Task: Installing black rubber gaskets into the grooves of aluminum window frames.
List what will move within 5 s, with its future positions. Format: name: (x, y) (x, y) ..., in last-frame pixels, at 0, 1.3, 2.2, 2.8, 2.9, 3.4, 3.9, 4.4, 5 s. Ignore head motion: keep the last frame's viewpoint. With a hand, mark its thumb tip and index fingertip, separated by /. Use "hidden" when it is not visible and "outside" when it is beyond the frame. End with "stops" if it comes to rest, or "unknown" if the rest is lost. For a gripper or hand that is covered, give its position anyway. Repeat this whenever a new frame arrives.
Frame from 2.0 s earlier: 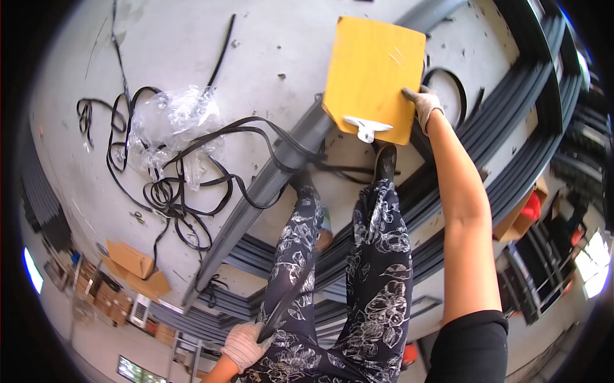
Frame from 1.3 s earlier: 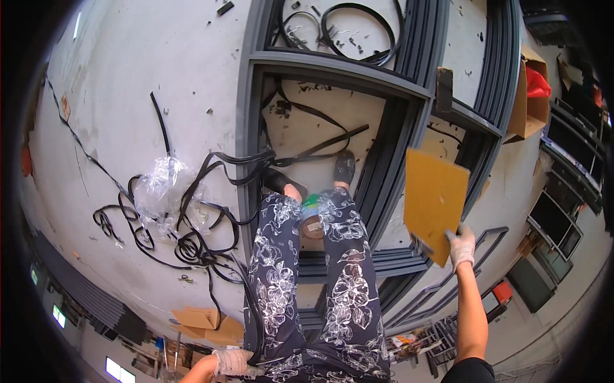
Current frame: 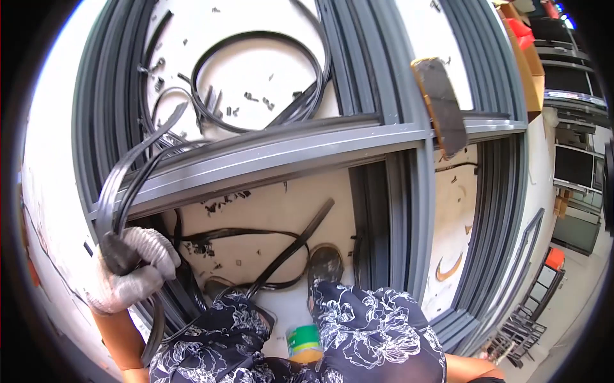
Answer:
smartphone in orange case: (439, 105) (429, 58) (99, 231) (99, 223) stops
red and yellow scissors: hidden (232, 313) (232, 281) (205, 304) (208, 304) (227, 287) (237, 300) (239, 294) (290, 222)
short black rubber gasket strip: (110, 196) (165, 296) (174, 305) (153, 339) (157, 338) (187, 311) (176, 305) (165, 306) (165, 306)
left hand: (148, 294)/(156, 276) (241, 322)/(235, 302) (252, 288)/(253, 277) (207, 260)/(231, 255) (206, 258)/(231, 254) (204, 243)/(228, 238) (243, 264)/(265, 263) (233, 255)/(253, 252) (245, 275)/(240, 269)
right hand: (377, 351)/(379, 347) (407, 72)/(423, 48) (110, 256)/(82, 245) (217, 226)/(205, 228) (220, 227)/(207, 229) (253, 300)/(249, 272) (270, 266)/(265, 251) (268, 304)/(267, 285) (311, 234)/(308, 213)

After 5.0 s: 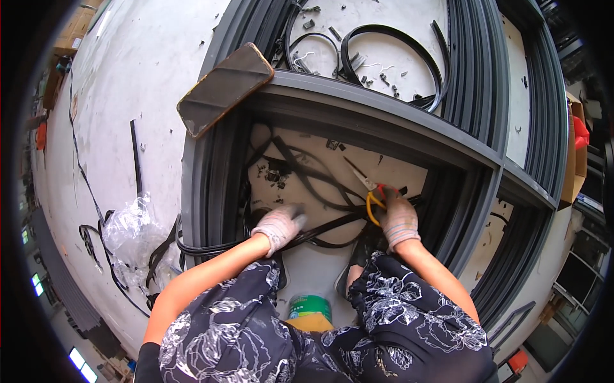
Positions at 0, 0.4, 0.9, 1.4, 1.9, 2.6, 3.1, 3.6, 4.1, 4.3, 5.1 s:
red and yellow scissors: (372, 190) (376, 182) (401, 169) (393, 177) stops
long black rubber gasket strip: (312, 233) (298, 240) (302, 239) (291, 247) (315, 247) outside (153, 150) (130, 283) (138, 281) (137, 275) (377, 216)
left hand: (304, 220)/(298, 214) (284, 245)/(275, 227) (266, 258)/(269, 246) (128, 227)/(137, 238) (297, 282)/(301, 263) (245, 254)/(238, 231) (240, 248)/(235, 240) outside/(131, 378) (102, 375)/(93, 352) (86, 323)/(82, 306) (240, 251)/(249, 242)
right hand: (377, 210)/(383, 192) (357, 204)/(356, 194) (381, 182)/(386, 173) (327, 256)/(326, 240) (348, 205)/(326, 208) outside/(369, 334) (142, 314)/(130, 299) (226, 274)/(222, 228) (240, 270)/(229, 245) (239, 274)/(232, 254) (390, 271)/(386, 256)

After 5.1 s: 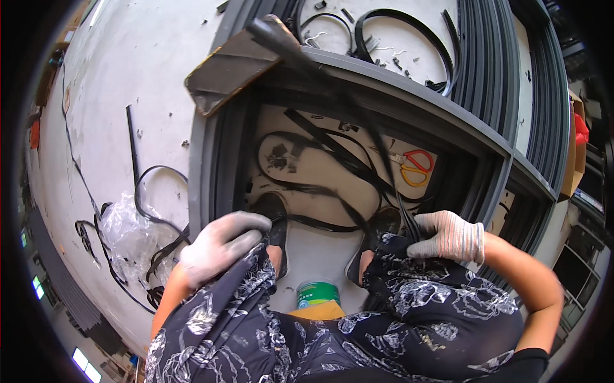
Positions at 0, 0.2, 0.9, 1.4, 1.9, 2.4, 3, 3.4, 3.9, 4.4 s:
long black rubber gasket strip: (398, 201) (407, 200) (400, 176) (347, 219) (392, 169) (417, 187) (318, 251) (314, 243) (333, 228) (335, 214)
left hand: (252, 244)/(261, 232) (271, 244)/(268, 224) (128, 311)/(134, 316) (158, 278)/(165, 268) (300, 249)/(295, 218) (311, 259)/(313, 257) (308, 259)/(301, 258) (159, 293)/(161, 297) (171, 299)/(171, 309) (179, 302)/(179, 315)
right hand: (411, 256)/(404, 242) (400, 252)/(399, 242) (491, 205)/(484, 191) (403, 224)/(391, 214) (477, 154)/(463, 138) (552, 140)/(551, 127) (330, 265)/(325, 244) (409, 202)/(411, 191) (415, 188)/(415, 172) (389, 212)/(368, 193)

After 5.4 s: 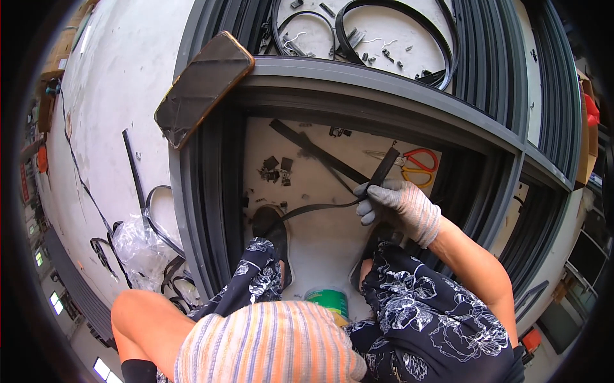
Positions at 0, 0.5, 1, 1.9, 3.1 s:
red and yellow scissors: (406, 162) (406, 162) (405, 160) (350, 223) (388, 186)
long black rubber gasket strip: (345, 204) (332, 203) (313, 217) (288, 222) (301, 218)
left hand: outside/(323, 370) (341, 202)/(339, 205) (325, 201)/(333, 206) (302, 210)/(312, 215) (309, 207)/(319, 207)
right hand: (373, 189)/(358, 196) (331, 225)/(331, 236) (421, 175)/(417, 149) (357, 258)/(351, 218) (396, 200)/(398, 183)

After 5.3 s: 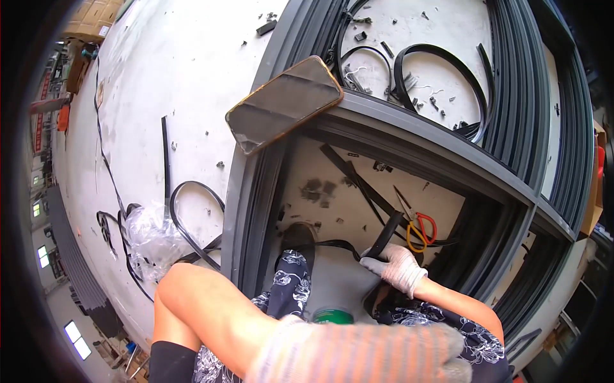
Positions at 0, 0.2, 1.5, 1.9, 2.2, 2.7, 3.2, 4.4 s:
smartphone in orange case: (284, 104) (284, 104) (280, 84) (271, 87) stops
long black rubber gasket strip: (376, 247) (378, 241) (374, 241) (373, 236) (384, 215) (420, 200) (418, 201) (363, 230)
left hand: outside (341, 358)/(379, 337) (264, 120)/(272, 53) (310, 208)/(313, 191) (318, 234)/(317, 217) (342, 262)/(343, 252) (345, 260)/(333, 254) (261, 289)/(264, 291)
right hand: (363, 265)/(365, 259) (361, 263)/(362, 258) (360, 263)/(362, 259) (356, 259)/(356, 255) (403, 215)/(404, 202) (486, 154)/(480, 145) (469, 124)/(474, 129) (449, 152)/(446, 143)

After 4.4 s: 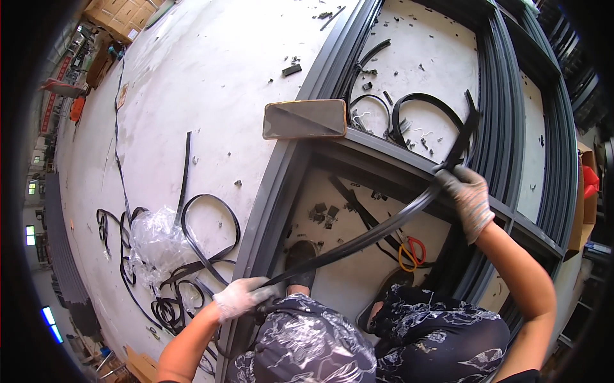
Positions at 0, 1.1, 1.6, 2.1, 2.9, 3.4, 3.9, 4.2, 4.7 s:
long black rubber gasket strip: (369, 237) (249, 271) (238, 295) (246, 317) (240, 330) (248, 327) (259, 330) (252, 320) (254, 316)
left hand: (273, 290)/(273, 295) outside outside outside outside outside outside outside (228, 382)/outside
right hand: (438, 175)/(436, 170) (273, 188)/(283, 180) (283, 178)/(292, 171) (312, 167)/(316, 166) (303, 159)/(310, 161) (315, 152)/(319, 150) (312, 153)/(318, 152) (315, 151)/(319, 147) (316, 151)/(322, 148)

